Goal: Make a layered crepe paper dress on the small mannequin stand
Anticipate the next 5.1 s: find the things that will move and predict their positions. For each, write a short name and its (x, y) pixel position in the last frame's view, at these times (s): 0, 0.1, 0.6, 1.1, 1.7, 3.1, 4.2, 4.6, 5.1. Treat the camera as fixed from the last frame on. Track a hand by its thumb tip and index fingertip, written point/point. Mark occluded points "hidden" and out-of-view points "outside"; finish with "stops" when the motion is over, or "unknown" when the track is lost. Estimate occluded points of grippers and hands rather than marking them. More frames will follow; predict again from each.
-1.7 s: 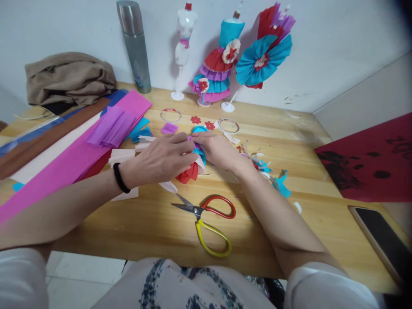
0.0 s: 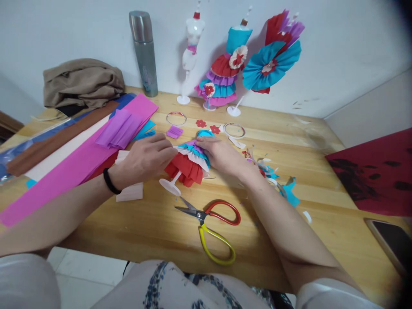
small mannequin stand with tiered crepe paper dress and white waistband: (191, 160) (190, 160) (189, 159) (189, 159) (186, 164) (179, 118) (181, 121) (179, 120) (180, 127)
left hand: (174, 154)/(174, 157) (172, 151)/(175, 149) (156, 152)/(170, 145) (161, 157)/(159, 162) (182, 182)/(171, 192) (188, 157)/(186, 154) (184, 155)/(183, 153) (184, 155)/(180, 154) (188, 163)/(184, 163)
right hand: (201, 149)/(191, 148) (201, 149)/(191, 148) (202, 150)/(190, 147) (202, 150)/(190, 147) (186, 160)/(179, 145) (199, 144)/(202, 141) (207, 132)/(210, 135) (210, 130)/(209, 129) (202, 137)/(204, 144)

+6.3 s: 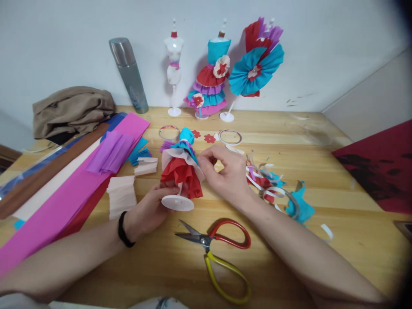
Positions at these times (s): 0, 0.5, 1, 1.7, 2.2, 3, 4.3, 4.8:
small mannequin stand with tiered crepe paper dress and white waistband: (181, 161) (185, 170) (182, 170) (176, 169) stops
left hand: (185, 187)/(184, 185) (189, 198)/(189, 200) (177, 183)/(178, 187) (166, 175)/(169, 175) (172, 182)/(173, 174) (168, 170)/(172, 171) (172, 171)/(168, 187) (180, 202)/(177, 197)
right hand: (201, 156)/(202, 168) (188, 168)/(185, 168) (191, 166)/(188, 172) (188, 169)/(185, 174) (185, 172)/(178, 174) (189, 175)/(175, 183) (202, 197)/(196, 198) (230, 276)/(204, 233)

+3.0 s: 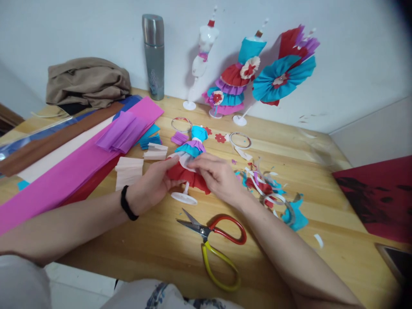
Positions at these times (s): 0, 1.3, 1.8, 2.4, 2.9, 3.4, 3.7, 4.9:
small mannequin stand with tiered crepe paper dress and white waistband: (191, 159) (192, 157) (190, 157) (194, 127) (189, 123) (189, 125) (187, 125) (206, 142)
scissors with red and yellow handles: (207, 233) (207, 233) (206, 233) (232, 234) (231, 184) (234, 178) (231, 178) (265, 95)
left hand: (181, 157)/(185, 159) (187, 158)/(180, 173) (189, 189)/(186, 184) (188, 171)/(187, 156) (184, 162)/(179, 160) (187, 166)/(180, 165) (190, 166)/(181, 164) (196, 183)/(196, 163)
right hand: (202, 166)/(186, 171) (212, 189)/(206, 188) (223, 265)/(203, 224) (242, 260)/(220, 228) (244, 204)/(220, 195) (239, 192)/(223, 189) (237, 191)/(220, 188) (242, 101)/(249, 100)

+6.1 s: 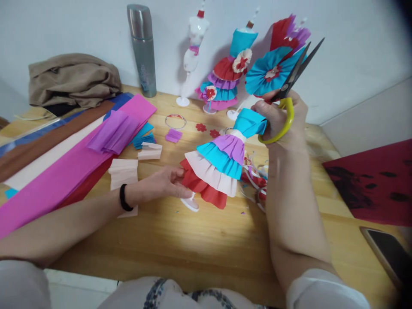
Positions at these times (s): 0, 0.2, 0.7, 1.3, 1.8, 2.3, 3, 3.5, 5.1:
small mannequin stand with tiered crepe paper dress and white waistband: (220, 160) (221, 159) (220, 159) (221, 159) (220, 160) (220, 161) (215, 158) (215, 158) (206, 167)
scissors with red and yellow handles: (282, 95) (284, 95) (284, 95) (283, 95) (283, 95) (284, 93) (285, 93) (283, 93) (271, 96)
left hand: (197, 196)/(197, 194) (193, 184)/(188, 191) (185, 172)/(183, 173) (189, 175)/(187, 179) (184, 159)/(186, 176) (190, 170)/(187, 179) (182, 152)/(184, 169) (176, 162)/(181, 158) (222, 156)/(225, 147)
right hand: (251, 103)/(264, 98) (255, 104)/(267, 97) (256, 106)/(266, 98) (254, 103)/(267, 100) (255, 106)/(266, 97) (254, 106)/(265, 96) (254, 105)/(266, 97) (252, 103)/(265, 97) (234, 104)/(251, 98)

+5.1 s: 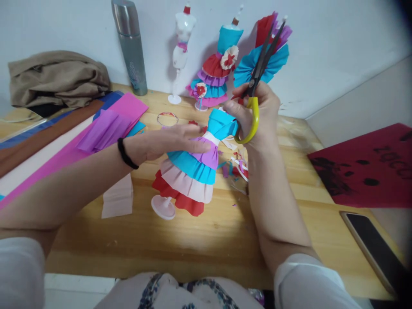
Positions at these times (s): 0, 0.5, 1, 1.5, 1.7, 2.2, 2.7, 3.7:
small mannequin stand with tiered crepe paper dress and white waistband: (195, 163) (181, 160) (157, 121) (155, 121) (154, 122) (151, 124) (185, 132) (183, 182)
scissors with red and yellow handles: (252, 92) (265, 86) (213, 119) (199, 129) (203, 126) (193, 150) (251, 91) (210, 123)
left hand: (209, 151)/(212, 142) (197, 153)/(199, 148) (161, 103)/(168, 105) (165, 105)/(168, 105) (161, 107)/(169, 107) (159, 108)/(167, 111) (185, 133)/(195, 114) (181, 185)/(194, 177)
right hand: (219, 101)/(235, 95) (242, 84)/(247, 88) (191, 135)/(198, 120) (181, 142)/(194, 130) (186, 142)/(195, 128) (179, 156)/(178, 149) (229, 98)/(226, 100) (193, 131)/(202, 127)

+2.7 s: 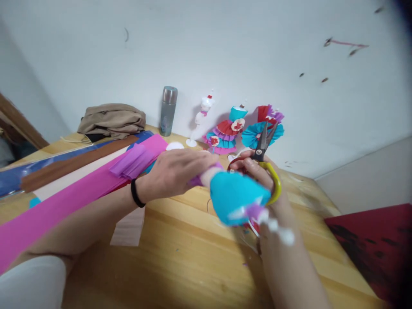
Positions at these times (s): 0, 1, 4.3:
small mannequin stand with tiered crepe paper dress and white waistband: (209, 178) (194, 221) (198, 172)
scissors with red and yellow handles: (259, 157) (225, 171) (216, 219)
left hand: (209, 178)/(218, 167) (192, 224)/(205, 218) (181, 195)/(182, 201)
right hand: (243, 159)/(240, 158) (210, 175)/(217, 172) (206, 232)/(207, 225)

